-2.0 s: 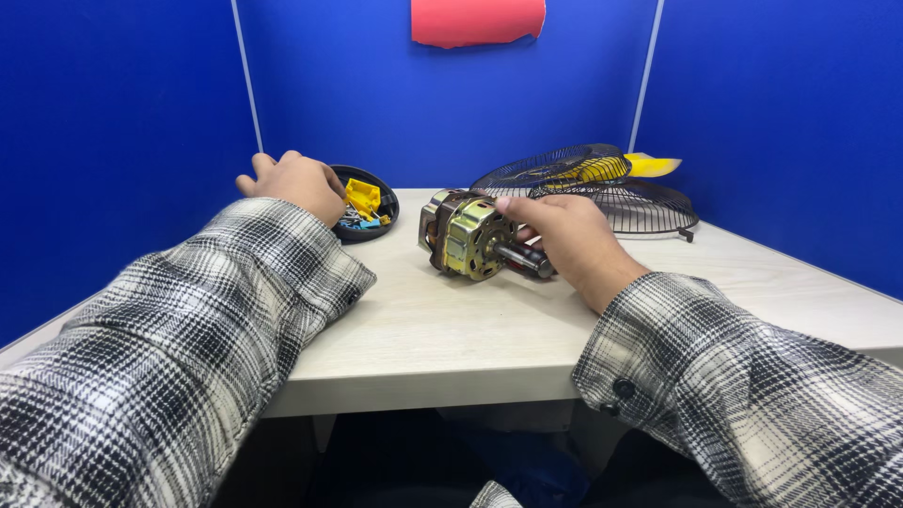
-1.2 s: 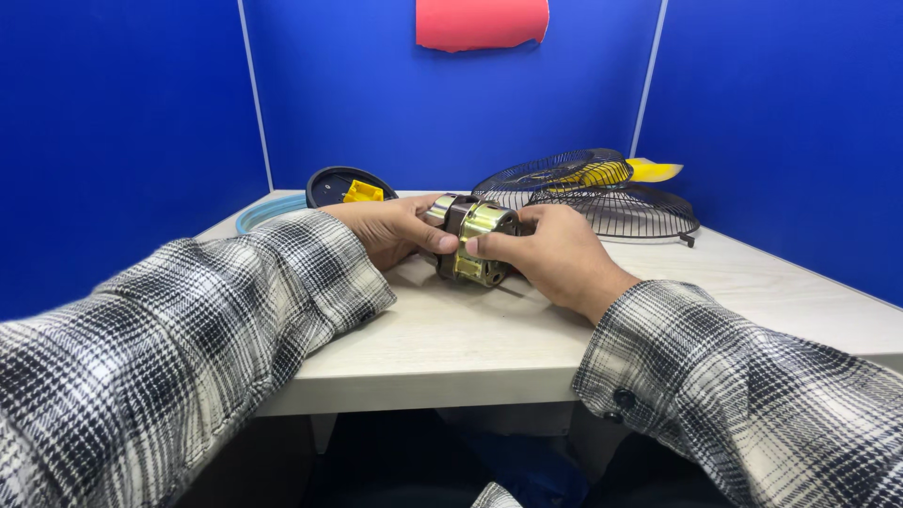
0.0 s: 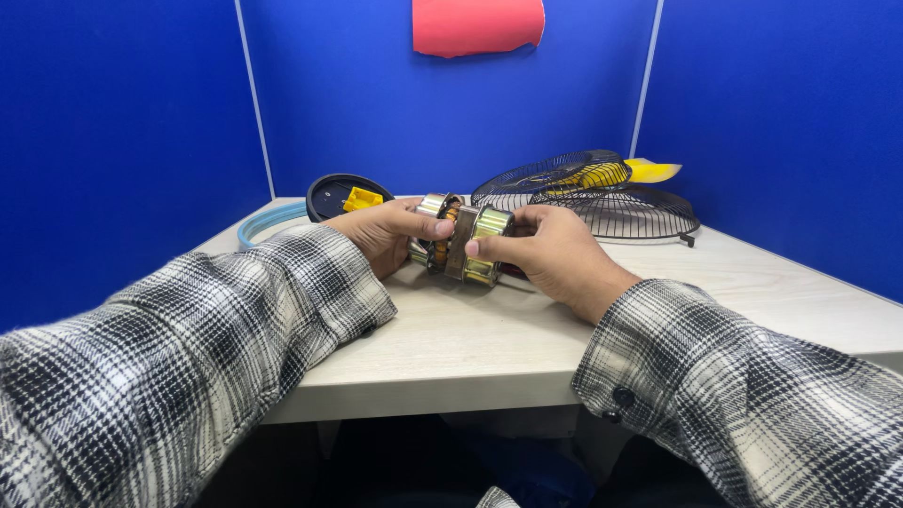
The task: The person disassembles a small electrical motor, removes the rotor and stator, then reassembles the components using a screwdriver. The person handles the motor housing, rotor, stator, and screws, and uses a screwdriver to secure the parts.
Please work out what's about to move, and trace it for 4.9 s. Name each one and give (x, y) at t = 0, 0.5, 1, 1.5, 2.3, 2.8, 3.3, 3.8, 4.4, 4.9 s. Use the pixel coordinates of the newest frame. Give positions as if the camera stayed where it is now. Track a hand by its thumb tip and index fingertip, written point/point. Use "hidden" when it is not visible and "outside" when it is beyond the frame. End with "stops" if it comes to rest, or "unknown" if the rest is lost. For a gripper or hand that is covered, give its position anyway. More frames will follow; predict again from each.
copper-wound motor stator: (459, 241) (474, 219) (488, 211) (523, 196) (565, 201) (494, 237) stops
silver rotor with shaft: hidden (445, 224) (448, 202) (428, 194) (424, 194) (456, 207) (443, 207) (421, 174) (430, 188) (472, 215)
brass motor housing cap: (488, 244) (505, 223) (514, 221) (548, 208) (605, 199) (576, 211) (533, 247) (581, 198) (522, 273) (537, 273)
silvery brass motor housing cap: (429, 227) (427, 218) (421, 198) (403, 202) (405, 211) (440, 220) (426, 226) (405, 197) (414, 208) (450, 213)
small brown cross-shaped spacer: hidden hidden (464, 205) (442, 192) (437, 188) (447, 196) (457, 203) (432, 166) (443, 181) (492, 219)
left hand: (451, 225)/(467, 218) (448, 169)/(460, 200) (443, 157)/(449, 171) (397, 133)/(434, 189) (392, 147)/(435, 199) (458, 179)/(427, 193) (431, 163)/(443, 195) (384, 138)/(423, 161) (398, 146)/(419, 171) (463, 157)/(478, 191)
right hand: (473, 248)/(487, 239) (495, 213)/(497, 212) (514, 192)/(513, 211) (556, 172)/(550, 189) (613, 171)/(563, 179) (588, 170)/(578, 190) (521, 236)/(552, 229) (624, 192)/(554, 179) (511, 277)/(527, 253) (502, 223)/(504, 236)

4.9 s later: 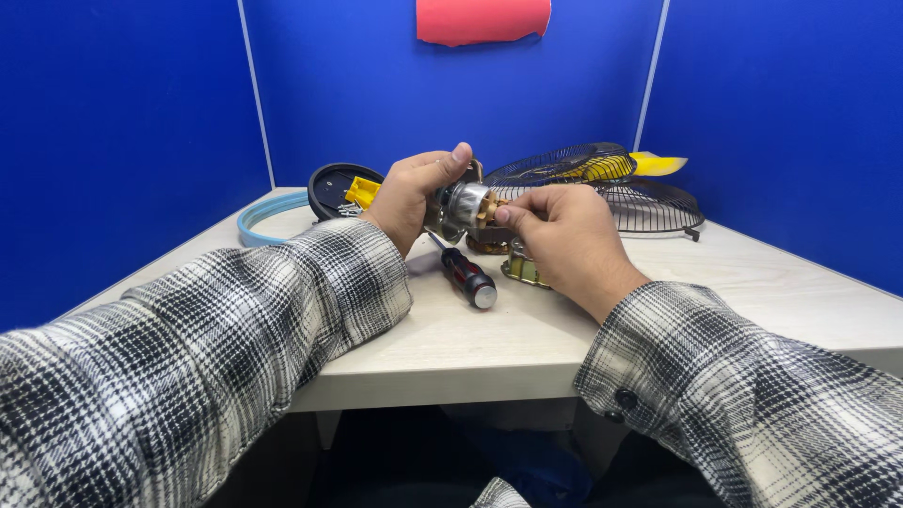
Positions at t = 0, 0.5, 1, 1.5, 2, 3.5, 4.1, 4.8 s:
silver rotor with shaft: (470, 205) (536, 162) (529, 147) (518, 176) (483, 186) (492, 187) (473, 179) (454, 163)
silvery brass motor housing cap: (447, 202) (443, 189) (442, 187) (431, 192) (426, 231) (427, 244) stops
small brown cross-shaped spacer: (490, 209) (553, 181) (544, 168) (533, 193) (502, 203) (508, 200) (512, 190) (521, 185)
left hand: (461, 144)/(476, 180) (438, 122)/(455, 164) (419, 157)/(436, 177) (419, 188)/(415, 163) (391, 234)/(390, 218) (485, 185)/(503, 161) (462, 163)/(477, 165) (439, 142)/(457, 146)
right hand: (500, 213)/(502, 226) (565, 179)/(549, 196) (542, 179)/(543, 182) (540, 191)/(527, 203) (517, 198)/(499, 223) (508, 205)/(504, 217) (509, 202)/(513, 198) (524, 203)/(527, 198)

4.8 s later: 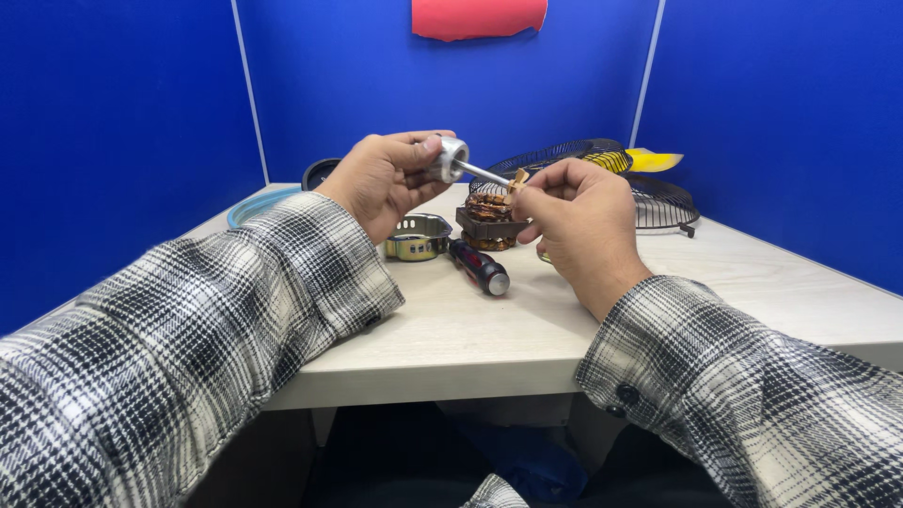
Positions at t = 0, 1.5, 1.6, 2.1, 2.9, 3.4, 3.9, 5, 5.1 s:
copper-wound motor stator: (490, 222) (490, 222) (490, 222) (490, 222) (497, 219) (495, 178) (521, 165) (503, 165) (492, 164)
silver rotor with shaft: (450, 159) (475, 157) (481, 157) (552, 187) (540, 221) (522, 225) (463, 240) stops
small brown cross-shaped spacer: (518, 182) (514, 263) stops
left hand: (434, 138)/(453, 142) (452, 152)/(461, 153) (455, 152)/(465, 151) (459, 248)/(438, 221) (505, 226)/(466, 192) (488, 225)/(491, 146) (527, 222)/(512, 115) (509, 176)/(517, 159) (493, 171)/(503, 159)
right hand: (521, 200)/(524, 195) (511, 194)/(515, 237) (508, 195)/(517, 240) (578, 189)/(565, 224) (547, 248)/(565, 256) (533, 232)/(552, 246) (538, 180)/(532, 192) (485, 212)/(546, 167) (472, 210)/(530, 163)

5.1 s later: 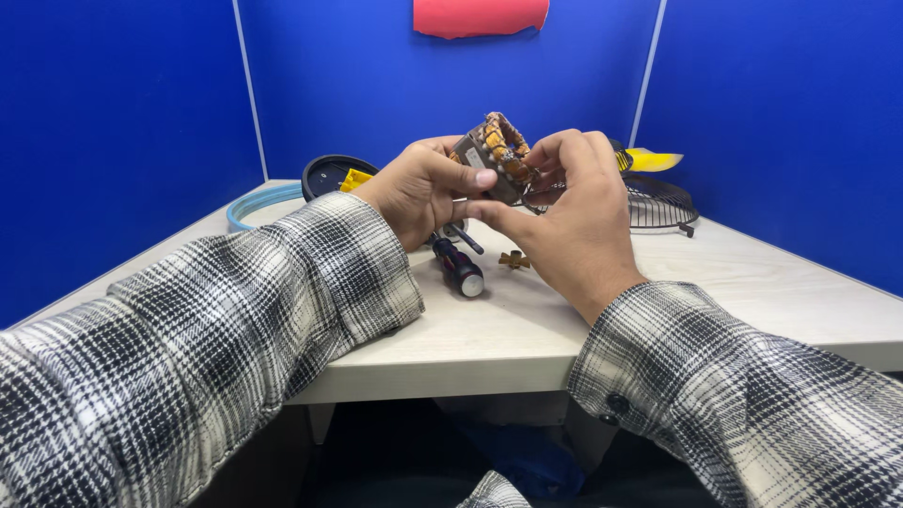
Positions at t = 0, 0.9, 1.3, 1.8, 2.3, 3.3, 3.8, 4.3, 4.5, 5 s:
copper-wound motor stator: (494, 159) (495, 178) (491, 171) (487, 170) (468, 153) (477, 176) (484, 199) (498, 172) (497, 178) (519, 181)
left hand: (492, 169)/(503, 157) (488, 189)/(509, 174) (478, 202)/(515, 152) (461, 196)/(507, 150) (422, 150)/(489, 140) (436, 179)/(496, 158) (459, 207)/(512, 192) (516, 194)/(477, 148) (519, 204)/(478, 157) (481, 171)/(507, 151)
right hand: (472, 207)/(530, 161) (506, 193)/(514, 194) (491, 204)/(504, 194) (489, 200)/(528, 172) (504, 180)/(522, 173) (507, 184)/(528, 156) (482, 214)/(501, 170) (511, 194)/(508, 193) (515, 186)/(508, 202) (574, 171)/(544, 188)

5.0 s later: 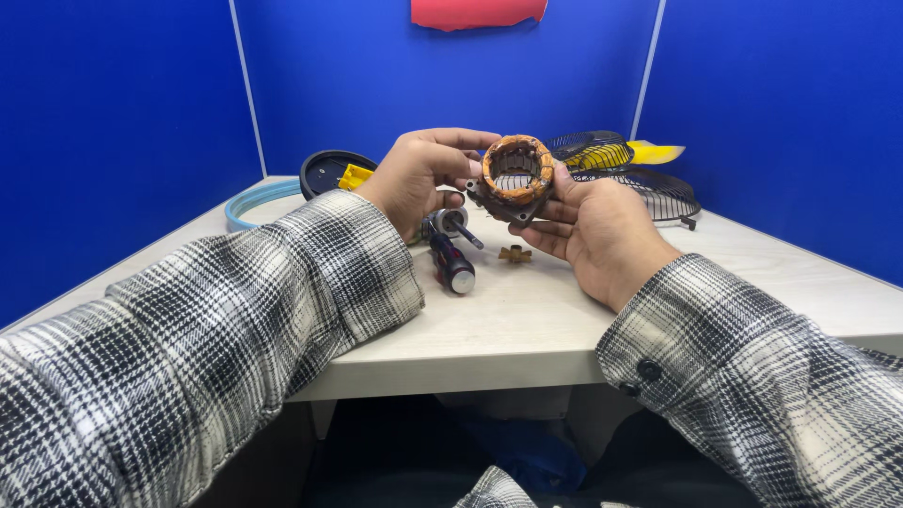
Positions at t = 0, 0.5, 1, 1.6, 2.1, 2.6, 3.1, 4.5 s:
copper-wound motor stator: (512, 178) (513, 184) (504, 197) (509, 189) (536, 158) (534, 159) (523, 166) (526, 164)
left hand: (473, 169)/(500, 148) (474, 156)/(501, 150) (498, 150)/(482, 166) (521, 205)/(492, 158) (498, 137)/(514, 134) (497, 138)/(520, 134) (498, 164)/(523, 148) (501, 152)/(505, 171)
right hand: (567, 168)/(537, 185) (565, 175)/(528, 185) (548, 178)/(525, 196) (553, 169)/(536, 190) (583, 165)/(539, 168) (585, 158)/(543, 164) (577, 160)/(538, 168) (575, 162)/(537, 169)

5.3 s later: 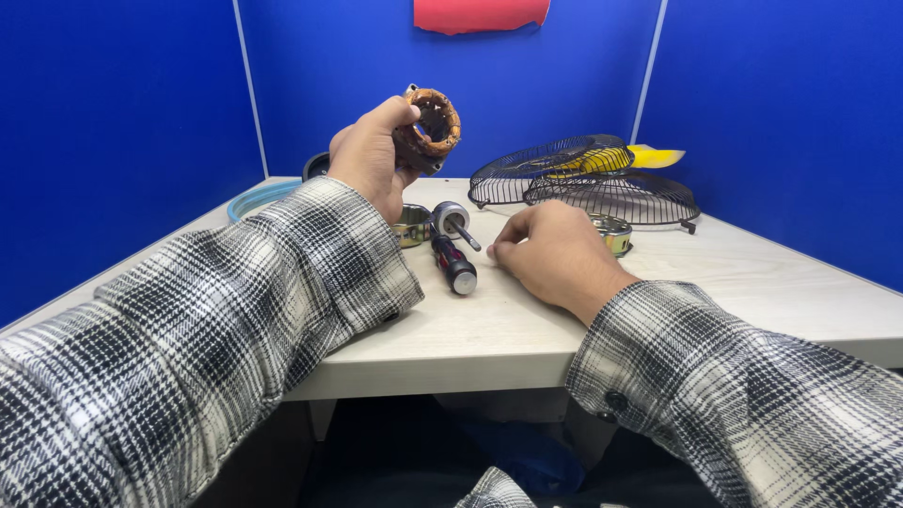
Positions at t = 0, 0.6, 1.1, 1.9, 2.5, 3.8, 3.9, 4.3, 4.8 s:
copper-wound motor stator: (426, 128) (417, 132) (515, 168) (520, 176) (422, 148) (456, 162) (460, 174) (464, 169) (475, 160)
silver rotor with shaft: (450, 220) (450, 220) (450, 220) (450, 220) (450, 220) (482, 180) (485, 183) (477, 172) (498, 170)
left hand: (410, 107)/(407, 108) (401, 112)/(402, 115) (501, 159)/(491, 135) (494, 193)/(525, 175) (440, 160)/(440, 156) (474, 169)/(477, 134) (480, 179)/(482, 144) (459, 147)/(473, 156) (487, 154)/(487, 146)
right hand: (498, 251)/(505, 251) (521, 216)/(545, 197) (476, 212)/(541, 151) (494, 221)/(520, 172) (474, 250)/(487, 252) (541, 174)/(531, 217) (548, 168)/(541, 209) (525, 170)/(525, 205) (543, 166)/(528, 206)

